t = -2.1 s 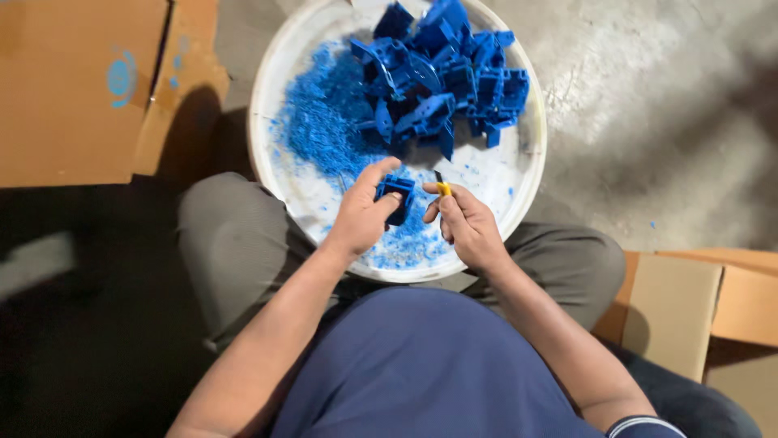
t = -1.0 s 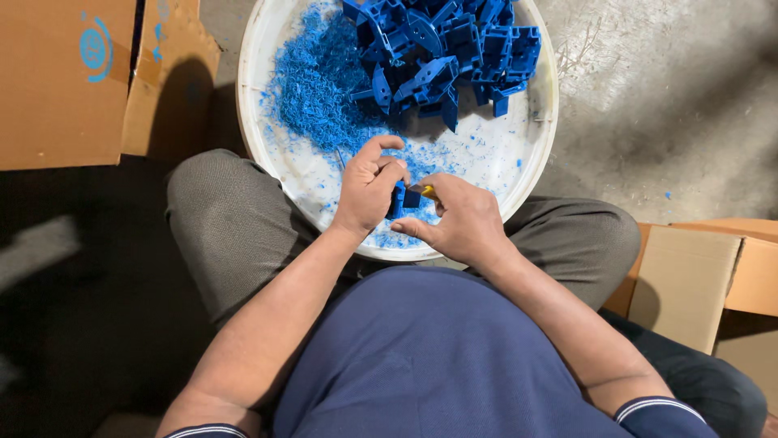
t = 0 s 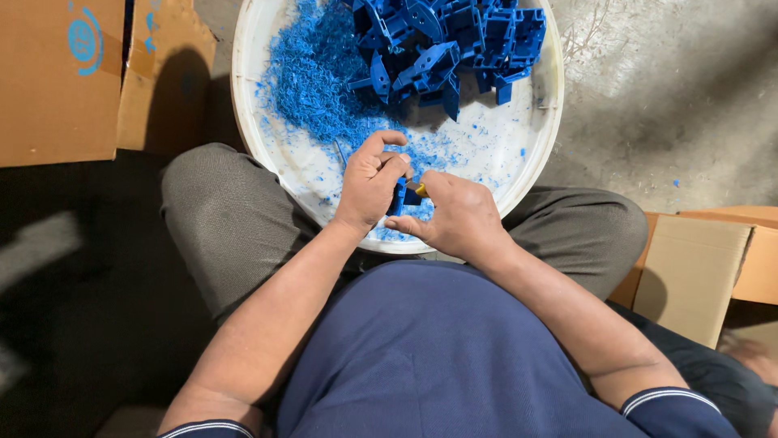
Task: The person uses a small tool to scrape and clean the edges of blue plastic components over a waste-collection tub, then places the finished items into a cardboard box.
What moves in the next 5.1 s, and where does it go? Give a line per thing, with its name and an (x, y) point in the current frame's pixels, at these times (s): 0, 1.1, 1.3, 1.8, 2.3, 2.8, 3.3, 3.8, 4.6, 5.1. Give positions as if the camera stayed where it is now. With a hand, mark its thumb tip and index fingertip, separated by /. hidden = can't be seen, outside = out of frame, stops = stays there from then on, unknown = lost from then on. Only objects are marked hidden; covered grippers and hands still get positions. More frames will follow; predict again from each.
yellow-handled scraping knife: (419, 189) (422, 195) (422, 196) (418, 213) (422, 204) (421, 207) (423, 208) (436, 177) (431, 184) (430, 187)
left hand: (406, 159)/(408, 145) (404, 159)/(406, 148) (406, 161)/(408, 151) (404, 159)/(406, 149) (403, 158)/(404, 147) (403, 157)/(404, 147) (397, 151)/(395, 143) (395, 146)/(400, 167) (402, 150)/(402, 173) (407, 151)/(403, 178)
right hand: (390, 225)/(419, 190) (392, 228)/(426, 201) (392, 227)/(425, 203) (392, 225)/(427, 221) (392, 224)/(431, 214) (393, 224)/(431, 218) (397, 215)/(433, 215) (408, 201)/(432, 179) (399, 217)/(429, 191) (398, 217)/(432, 193)

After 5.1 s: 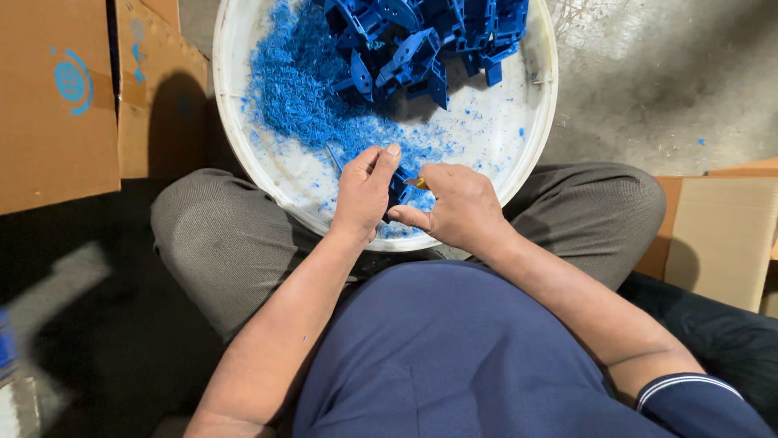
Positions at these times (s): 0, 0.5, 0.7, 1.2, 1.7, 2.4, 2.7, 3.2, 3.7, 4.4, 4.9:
blue plastic component: (396, 187) (402, 179) (390, 176) (393, 163) (390, 160) (392, 183) stops
yellow-handled scraping knife: (421, 183) (418, 192) (420, 192) (424, 178) (421, 190) (420, 177) (419, 181) (416, 191) stops
left hand: (395, 148)/(394, 176) (393, 148)/(390, 169) (379, 146)/(386, 159) (391, 175)/(387, 169) (394, 166)/(388, 166) (387, 145)/(388, 170) (389, 146)/(390, 172) (389, 145)/(390, 170) (384, 140)/(387, 166) stops
right hand: (392, 217)/(424, 188) (395, 205)/(426, 209) (397, 205)/(427, 204) (395, 194)/(431, 191) (396, 197)/(428, 200) (393, 220)/(423, 183) (392, 224)/(422, 184) (388, 222)/(426, 195) (388, 218)/(415, 197) (388, 217)/(425, 200) (388, 219)/(423, 199)

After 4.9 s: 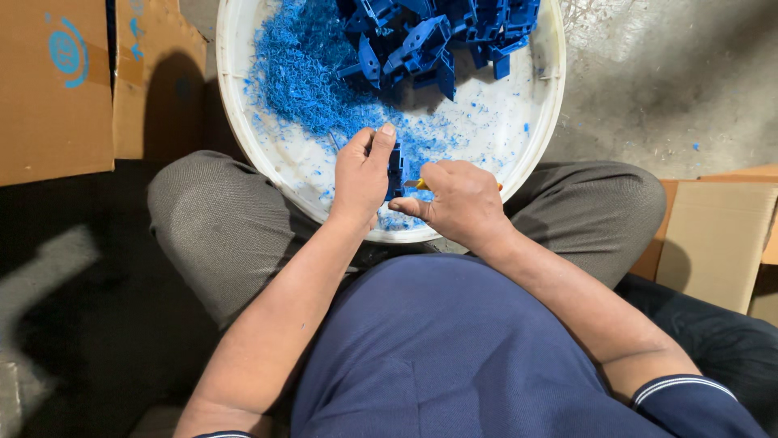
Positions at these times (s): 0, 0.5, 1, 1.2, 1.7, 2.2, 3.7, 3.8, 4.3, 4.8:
yellow-handled scraping knife: (421, 184) (419, 190) (424, 173) (422, 175) (419, 188) (424, 170) (421, 176) (420, 178) (430, 162) hidden
left hand: (389, 128)/(392, 155) (380, 127)/(383, 155) (369, 123)/(376, 150) (379, 127)/(378, 152) (377, 124)/(377, 148) (384, 123)/(378, 145) (382, 130)/(374, 141) (383, 131)/(374, 141) (377, 127)/(375, 146) (391, 131)/(386, 147)
right hand: (392, 208)/(427, 190) (392, 206)/(433, 197) (394, 201)/(427, 178) (395, 204)/(428, 180) (395, 205)/(431, 196) (397, 196)/(423, 172) (396, 185)/(421, 190) (397, 184)/(421, 191) (433, 157)/(429, 169) (415, 149)/(427, 151)

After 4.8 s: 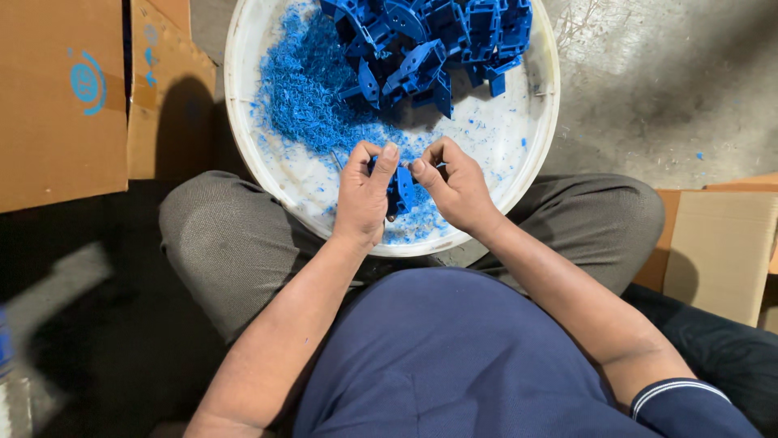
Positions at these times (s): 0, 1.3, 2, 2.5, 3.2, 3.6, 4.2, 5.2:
blue plastic component: (399, 190) (395, 190) (388, 186) (391, 191) (387, 184) (385, 183) (396, 180) (396, 182)
yellow-handled scraping knife: hidden (422, 192) (420, 201) (424, 188) (430, 227) (434, 218) (427, 186) (428, 197)
left hand: (391, 151)/(386, 166) (402, 154)/(394, 168) (390, 150)/(381, 165) (403, 154)/(391, 168) (383, 149)/(379, 162) (375, 144)/(374, 159) (373, 141)/(382, 167) (377, 146)/(384, 142)
right hand: (415, 168)/(426, 169) (414, 196)/(438, 183) (419, 201)/(430, 202) (416, 191)/(437, 184) (411, 234)/(405, 206) (407, 241)/(403, 204) (399, 213)/(424, 184) (405, 215)/(428, 212)

